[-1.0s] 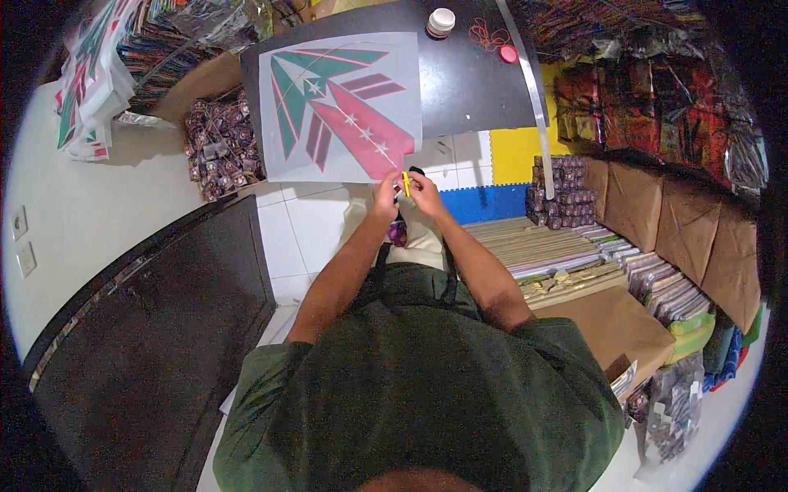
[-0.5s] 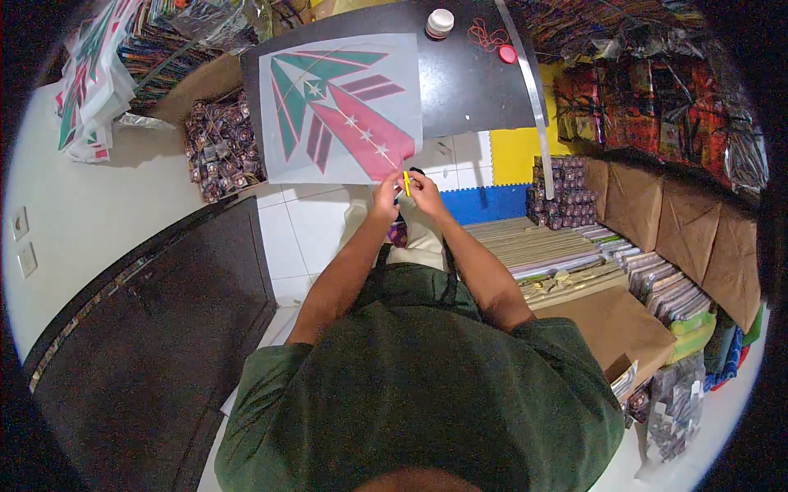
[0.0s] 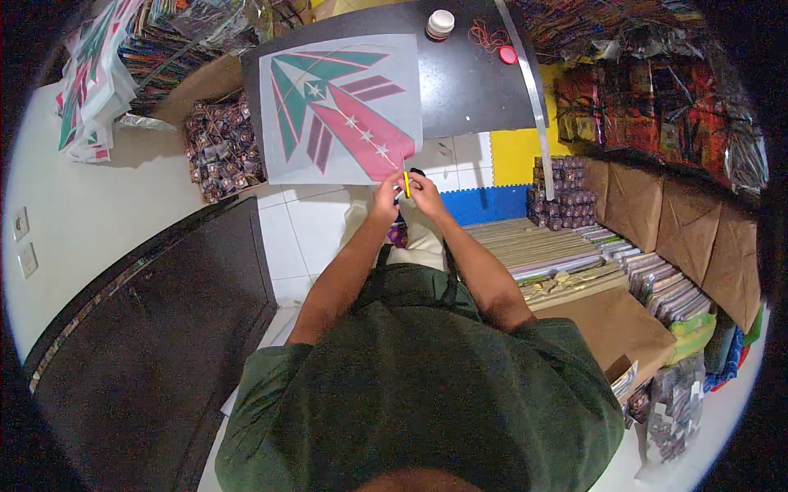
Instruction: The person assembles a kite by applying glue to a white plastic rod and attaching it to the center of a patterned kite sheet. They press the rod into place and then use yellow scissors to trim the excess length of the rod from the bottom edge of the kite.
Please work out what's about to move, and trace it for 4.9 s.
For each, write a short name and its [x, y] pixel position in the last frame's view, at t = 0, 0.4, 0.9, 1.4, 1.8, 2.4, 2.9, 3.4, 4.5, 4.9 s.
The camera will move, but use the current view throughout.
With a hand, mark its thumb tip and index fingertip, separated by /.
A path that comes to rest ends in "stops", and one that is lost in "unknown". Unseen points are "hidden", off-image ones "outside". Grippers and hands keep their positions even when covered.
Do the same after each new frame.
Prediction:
yellow scissors: [406, 177] [406, 175] [406, 174] [407, 176] [406, 172] [405, 169] [405, 168] [404, 166] stops

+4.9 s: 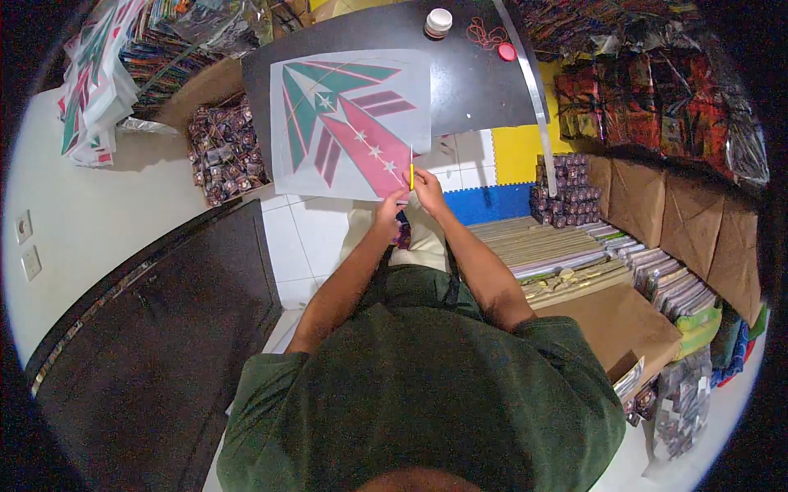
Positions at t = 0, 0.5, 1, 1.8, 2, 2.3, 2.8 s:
left hand: [402, 190]/[401, 191] [403, 191]/[401, 191] [404, 191]/[402, 190] [405, 206]/[407, 194] [403, 200]/[405, 193] stops

